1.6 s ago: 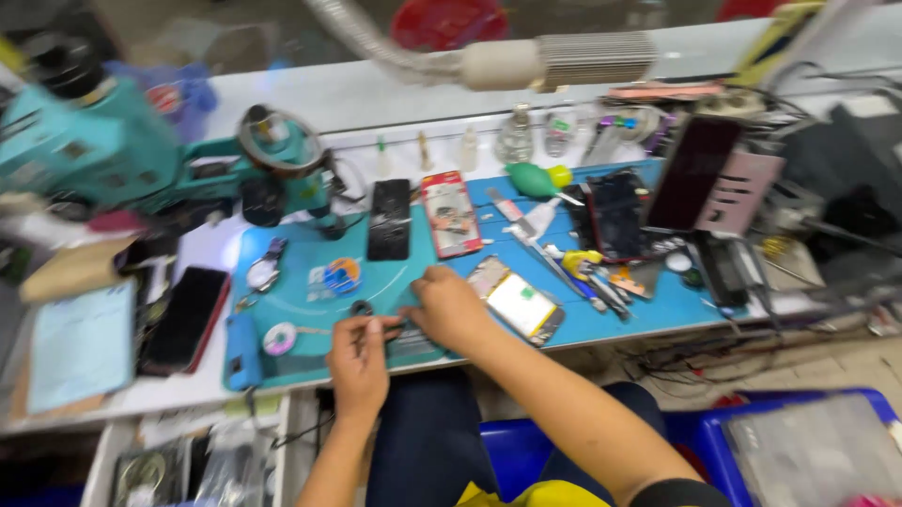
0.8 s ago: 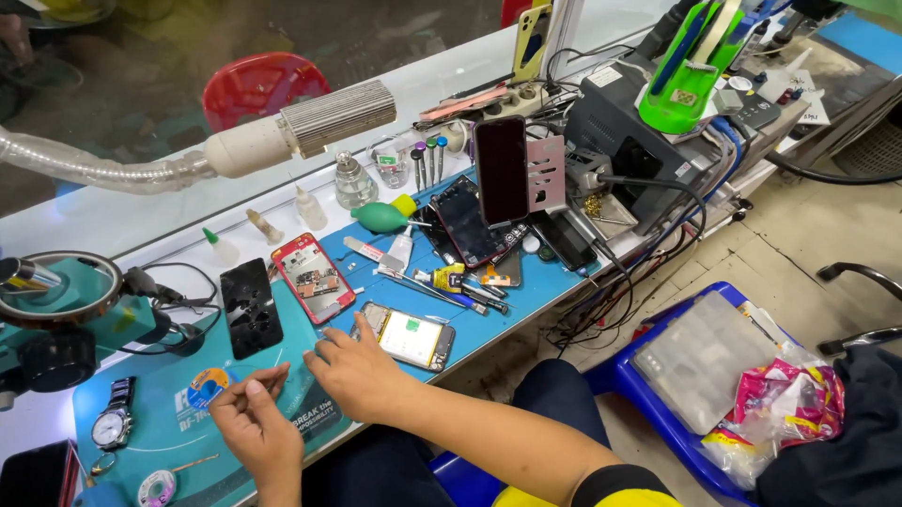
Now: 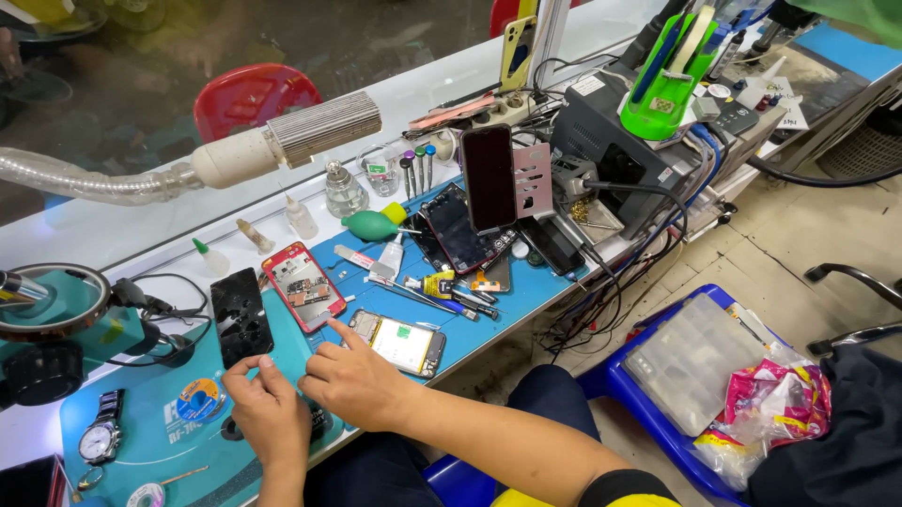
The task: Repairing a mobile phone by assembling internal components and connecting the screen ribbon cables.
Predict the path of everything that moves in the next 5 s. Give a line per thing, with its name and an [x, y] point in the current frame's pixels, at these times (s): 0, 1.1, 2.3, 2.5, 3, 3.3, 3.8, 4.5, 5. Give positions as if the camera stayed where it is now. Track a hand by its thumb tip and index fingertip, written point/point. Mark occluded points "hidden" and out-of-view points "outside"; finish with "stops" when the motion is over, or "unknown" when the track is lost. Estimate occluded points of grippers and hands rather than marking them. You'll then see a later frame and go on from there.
black corded soldering iron: [616, 187] [616, 187] [413, 366] [410, 368] [409, 371] stops
left hand: [263, 361]/[259, 366] [274, 353]/[277, 356] [288, 355]/[289, 353] stops
right hand: [313, 375]/[316, 387] [609, 202]/[629, 199] [387, 355]/[396, 363] [382, 355]/[392, 366] [379, 358]/[389, 369] stops

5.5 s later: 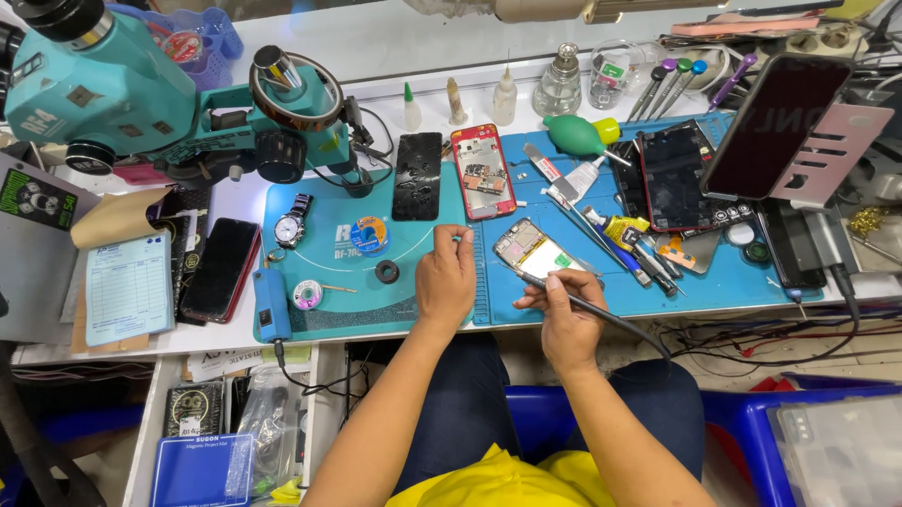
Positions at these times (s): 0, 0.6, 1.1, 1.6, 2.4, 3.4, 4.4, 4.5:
left hand: [465, 235]/[463, 238] [480, 264]/[479, 269] [482, 268]/[480, 275] stops

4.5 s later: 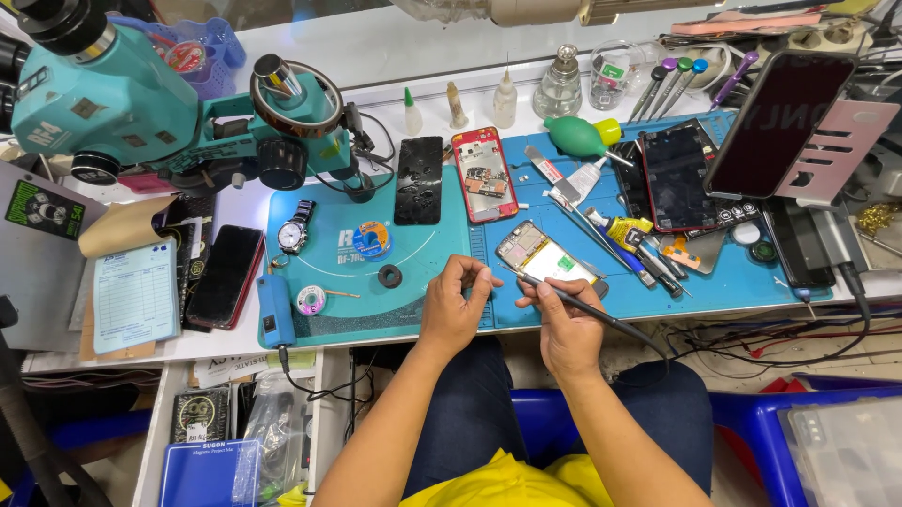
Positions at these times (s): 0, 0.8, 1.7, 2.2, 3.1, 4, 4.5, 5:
black corded soldering iron: [575, 301] [576, 301] [575, 301] [575, 301] [576, 305] outside outside [726, 264]
left hand: [484, 269]/[483, 277] [485, 270]/[484, 276] [484, 268]/[482, 275] [484, 269]/[484, 275] [482, 269]/[480, 273] [502, 273]/[498, 264] [505, 271]/[499, 273] [500, 268]/[496, 272]
right hand: [543, 284]/[547, 284] [542, 283]/[548, 282] [543, 283]/[547, 283] [542, 283]/[547, 282] [546, 288]/[550, 284] outside outside unknown

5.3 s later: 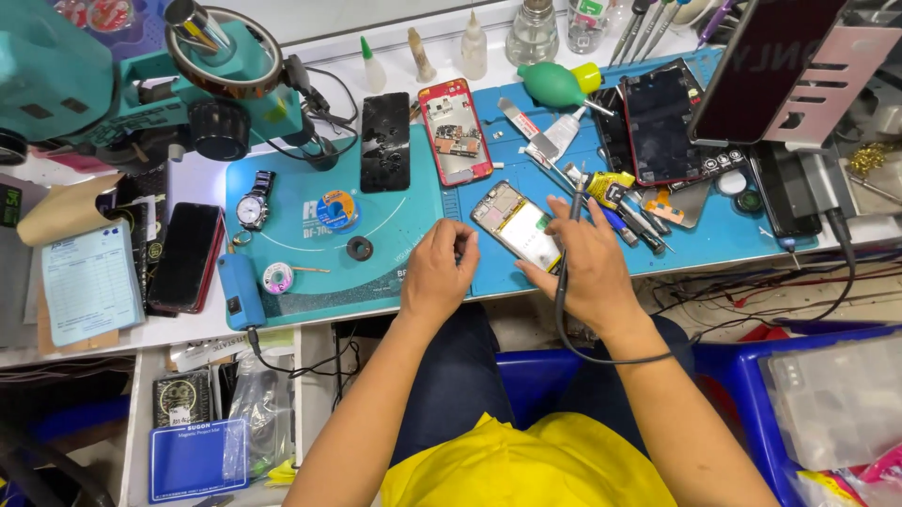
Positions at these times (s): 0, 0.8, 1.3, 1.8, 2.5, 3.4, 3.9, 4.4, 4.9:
black corded soldering iron: [568, 246] [559, 236] [544, 239] [552, 240] [564, 249] [569, 234] [570, 233] [564, 229] [545, 251]
opened phone body with exposed battery: [519, 230] [516, 205] [512, 211] [510, 216] [509, 223] [500, 222] [495, 218] [507, 218] [497, 217]
left hand: [472, 237]/[467, 242] [480, 225]/[477, 226] [470, 214]/[469, 215] [472, 217]/[467, 218] [473, 217]/[471, 216] [457, 211]/[458, 216] [459, 212]/[456, 213] stops
right hand: [523, 263]/[550, 237] [496, 228]/[534, 221] [483, 229]/[524, 218] [489, 230]/[528, 221] [547, 235]/[568, 197] [512, 220]/[576, 184] [512, 221]/[571, 185] [502, 225]/[560, 191] [501, 225]/[551, 189]

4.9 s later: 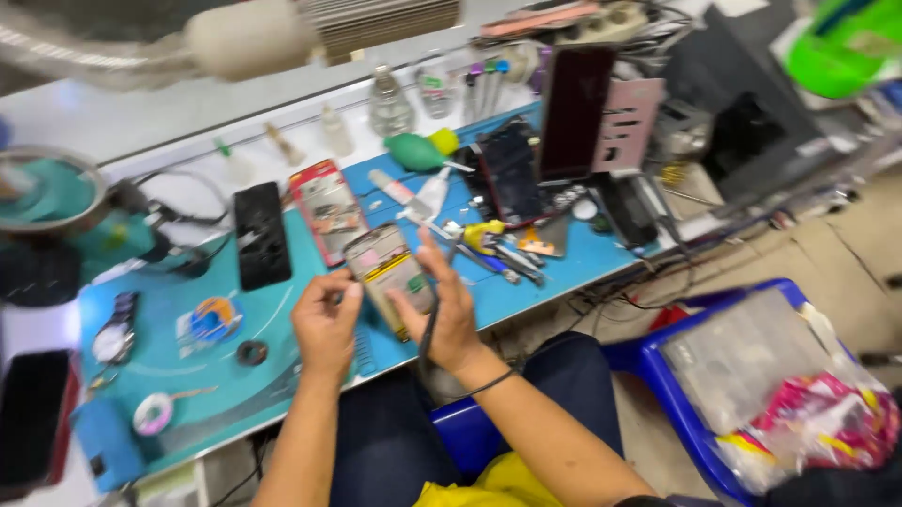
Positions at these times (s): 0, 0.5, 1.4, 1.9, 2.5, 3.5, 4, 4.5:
black corded soldering iron: [433, 310] [618, 291] [425, 298] [542, 318] [550, 303] [448, 268] [446, 281] [448, 289]
right hand: [387, 294]/[422, 251] [582, 295]/[584, 261] [400, 293]/[390, 273] [563, 346]/[482, 322] [534, 297]/[530, 245] [413, 261]/[407, 267] [415, 271]/[409, 268] [398, 274]/[421, 260]

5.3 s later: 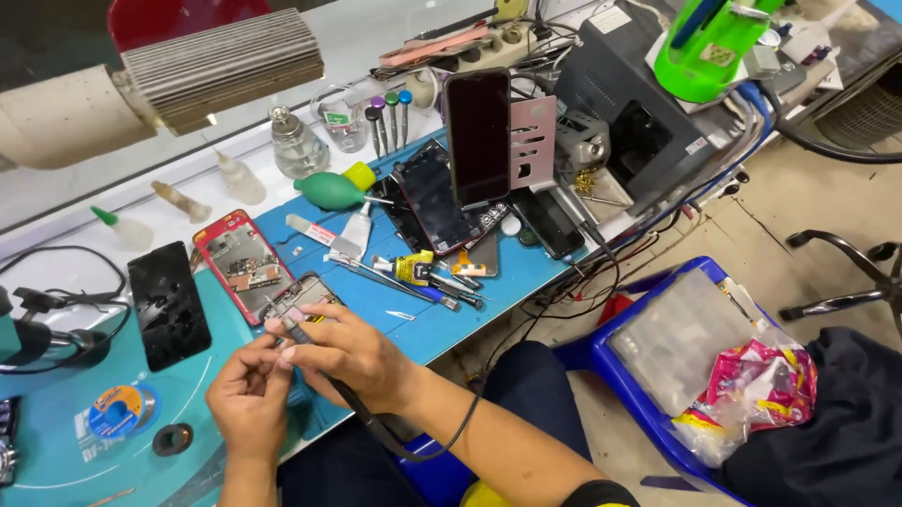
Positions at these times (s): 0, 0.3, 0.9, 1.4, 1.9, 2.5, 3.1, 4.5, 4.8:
black corded soldering iron: [327, 369] [330, 371] [331, 364] [327, 320] [347, 301] [342, 305] [383, 329] stops
opened phone body with exposed battery: [316, 315] [312, 320] [314, 336] [321, 338] [334, 336] [329, 332] [340, 334] stops
left hand: [288, 356]/[284, 357] [288, 357]/[282, 358] [295, 354]/[285, 350] [290, 351]/[287, 355] [296, 348]/[293, 356] [291, 330]/[288, 336] [293, 331]/[289, 339] stops
right hand: [297, 358]/[289, 352] [298, 359]/[291, 353] [284, 359]/[285, 351] [287, 312]/[276, 297] [311, 286]/[291, 274] [306, 276]/[286, 257] [353, 318]/[359, 305] [337, 321]/[341, 334] [334, 321]/[338, 336]

